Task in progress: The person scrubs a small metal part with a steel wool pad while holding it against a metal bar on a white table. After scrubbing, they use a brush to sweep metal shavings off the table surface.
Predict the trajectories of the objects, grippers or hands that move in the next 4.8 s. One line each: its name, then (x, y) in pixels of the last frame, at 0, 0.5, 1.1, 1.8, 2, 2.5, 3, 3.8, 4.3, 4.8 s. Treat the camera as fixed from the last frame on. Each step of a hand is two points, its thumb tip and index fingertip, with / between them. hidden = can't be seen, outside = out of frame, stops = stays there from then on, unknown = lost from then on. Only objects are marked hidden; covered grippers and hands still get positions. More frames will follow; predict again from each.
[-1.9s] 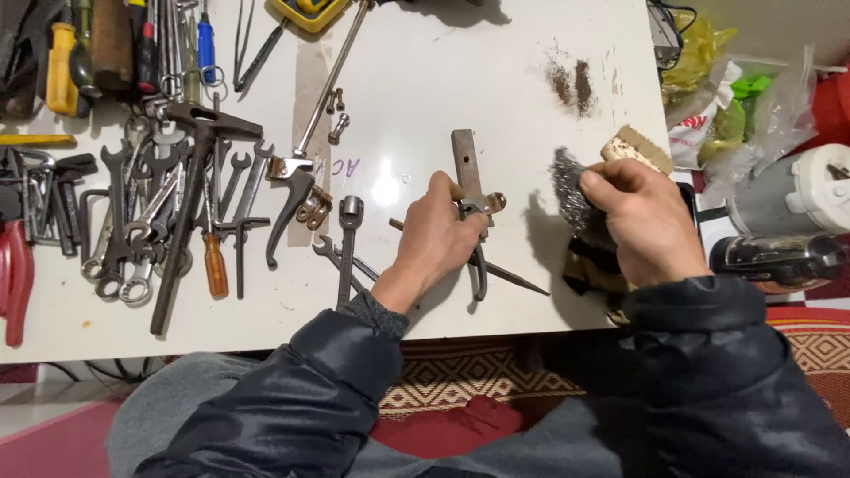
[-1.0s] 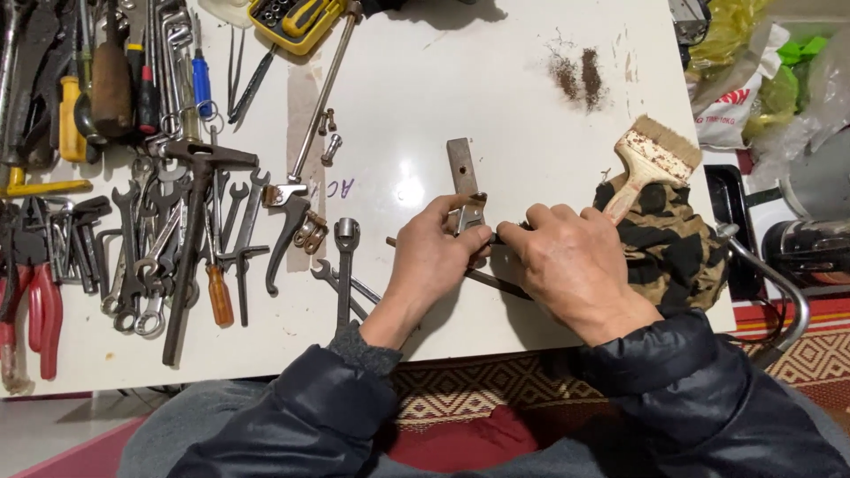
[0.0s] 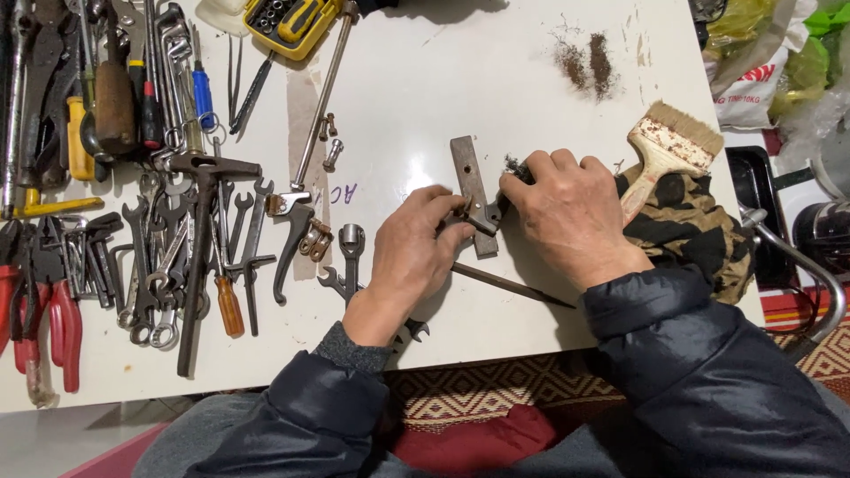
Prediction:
steel wool pad: (518, 175) (524, 186) (491, 201) (506, 199) (502, 200) (474, 202) (483, 200) (492, 199) (487, 199) (484, 201)
small metal part with curved lever: (487, 215) (488, 196) (491, 175) (494, 176) (496, 174) (494, 176) (489, 177) (496, 179) stops
left hand: (469, 223)/(463, 199) (469, 222)/(469, 198) (466, 217)/(462, 200) (470, 219)/(464, 204) (469, 222)/(462, 205) (472, 223)/(459, 206) (469, 217)/(458, 208) (486, 234)/(458, 211) (485, 207)/(460, 225) (486, 211)/(471, 219)
right hand: (525, 179)/(511, 185) (517, 230)/(537, 159) (495, 214)/(496, 182) (500, 205)/(503, 185) (487, 214)/(492, 185) (483, 206)/(478, 197) (494, 204)/(490, 191) (497, 204)/(498, 194) (498, 208)/(493, 198) (491, 214)/(486, 205)

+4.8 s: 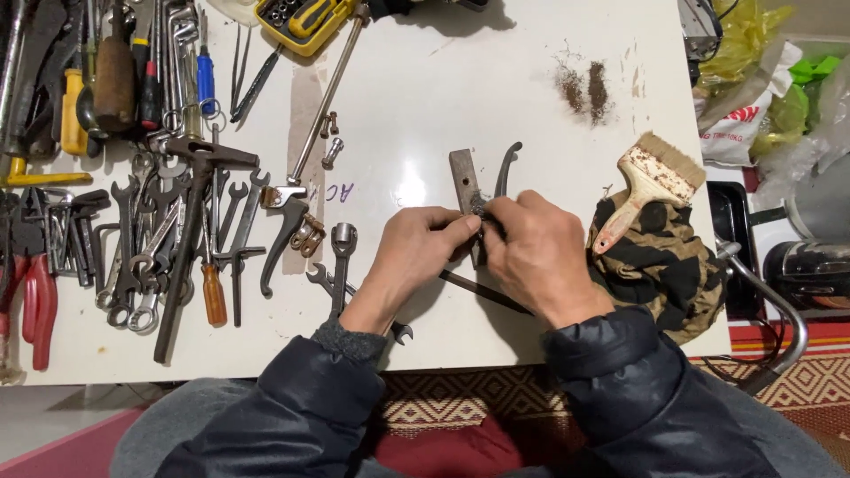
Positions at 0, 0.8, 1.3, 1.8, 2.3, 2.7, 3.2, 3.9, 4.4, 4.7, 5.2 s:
steel wool pad: (482, 208) (494, 219) (483, 203) (502, 208) (499, 222) (498, 207) (493, 214) (485, 207) (481, 191) (489, 216) (484, 207)
small metal part with curved lever: (499, 190) (500, 194) (503, 182) (501, 187) (499, 192) (498, 181) (497, 189) (497, 182) (495, 166) (497, 189) (496, 181)
right hand: (488, 222)/(484, 213) (504, 238)/(500, 207) (503, 209)/(492, 200) (509, 222)/(514, 173) (505, 230)/(502, 211) (502, 212)/(504, 188) (501, 229)/(496, 211) (498, 200)/(498, 188) (492, 190)/(488, 179) (502, 221)/(495, 205) (494, 211)/(492, 198)

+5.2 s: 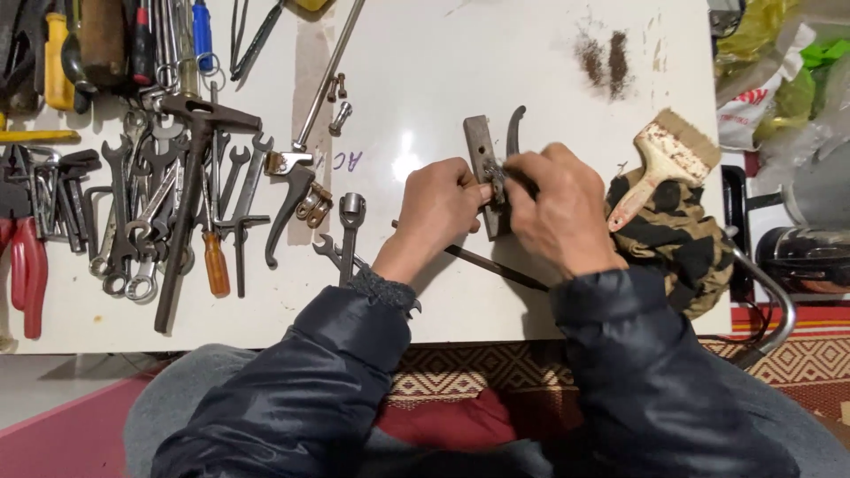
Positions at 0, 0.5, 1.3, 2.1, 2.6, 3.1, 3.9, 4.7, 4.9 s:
steel wool pad: (499, 177) (514, 164) (529, 160) (540, 193) (541, 189) (525, 189) (504, 195) (582, 180) (591, 179)
small metal part with curved lever: (513, 150) (508, 152) (509, 173) (513, 174) (515, 175) (517, 166) (516, 170) (513, 175) (503, 172)
right hand: (510, 181)/(508, 168) (519, 166)/(524, 151) (532, 166)/(541, 148) (542, 210)/(545, 196) (545, 202)/(550, 184) (522, 198)/(528, 180) (509, 208)/(509, 188) (569, 217)/(548, 194) (576, 215)/(557, 199)

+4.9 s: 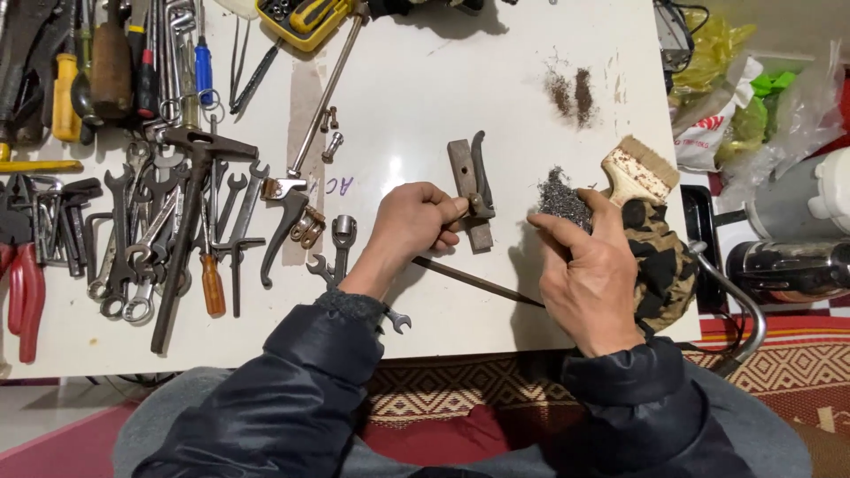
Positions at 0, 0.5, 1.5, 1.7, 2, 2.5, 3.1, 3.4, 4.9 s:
steel wool pad: (562, 202) (513, 200) (504, 223) (496, 200) (493, 218) (493, 219) (493, 209) (497, 213) (501, 190)
small metal part with curved lever: (483, 197) (457, 202) (453, 184) (452, 181) (451, 182) stops
left hand: (465, 200)/(456, 213) (468, 216)/(452, 224) (481, 227)/(478, 207) (483, 227)/(479, 206) stops
right hand: (550, 234)/(533, 220) (490, 221)/(495, 212) (501, 228)/(498, 206) (498, 204)/(498, 189) (494, 219)/(492, 206) (502, 231)/(497, 210) (494, 212)/(496, 196) (498, 218)/(496, 203) (504, 198)/(508, 181)

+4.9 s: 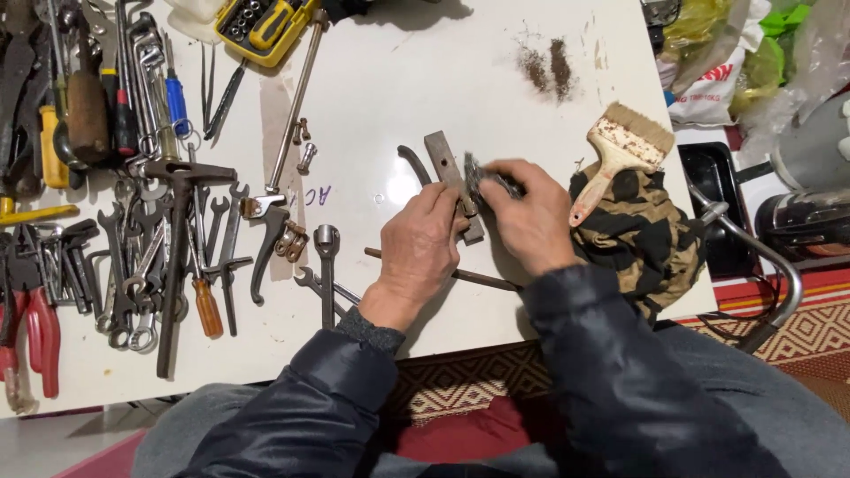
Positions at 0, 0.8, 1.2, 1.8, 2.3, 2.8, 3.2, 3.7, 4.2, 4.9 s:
steel wool pad: (483, 178) (472, 196) (511, 211) (478, 190) (482, 181) (479, 191) (473, 195) (473, 184) (483, 181) (481, 183)
right hand: (486, 186)/(490, 168) (479, 204)/(474, 191) (512, 217)/(511, 197) (479, 192)/(479, 181) (483, 185)/(486, 173) (483, 202)/(476, 191) (481, 207)/(474, 193) (480, 186)/(478, 176) (484, 184)/(485, 171) (484, 186)/(485, 176)

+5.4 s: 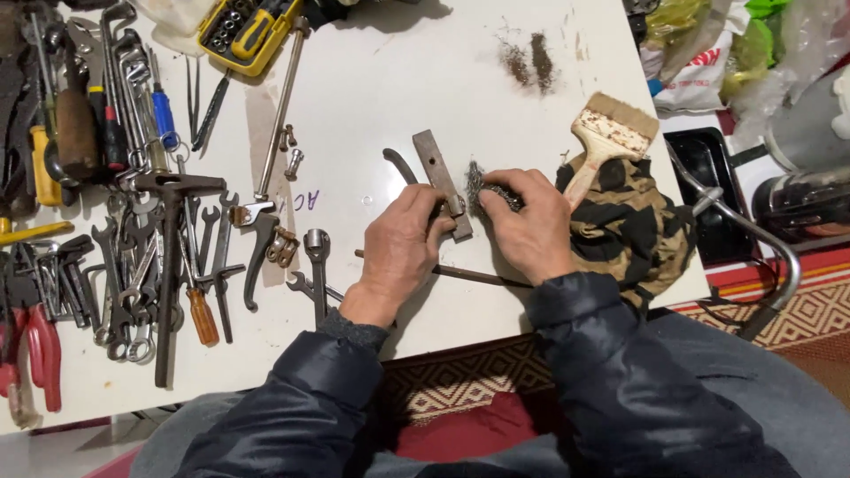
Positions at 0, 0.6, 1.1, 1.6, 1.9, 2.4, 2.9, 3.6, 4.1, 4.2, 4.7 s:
steel wool pad: (485, 187) (474, 195) (477, 192) (471, 197) (469, 197) (465, 195) (467, 192) (467, 195) (466, 190) (467, 193) (462, 195)
right hand: (488, 193)/(486, 177) (476, 204)/(474, 196) (482, 193)/(478, 181) (474, 200)/(469, 190) (478, 203)/(468, 194) (477, 201)/(468, 193) (477, 205)/(468, 193) (474, 204)/(468, 195) (478, 192)/(472, 183) (475, 206)/(470, 194) (475, 197)/(467, 188)

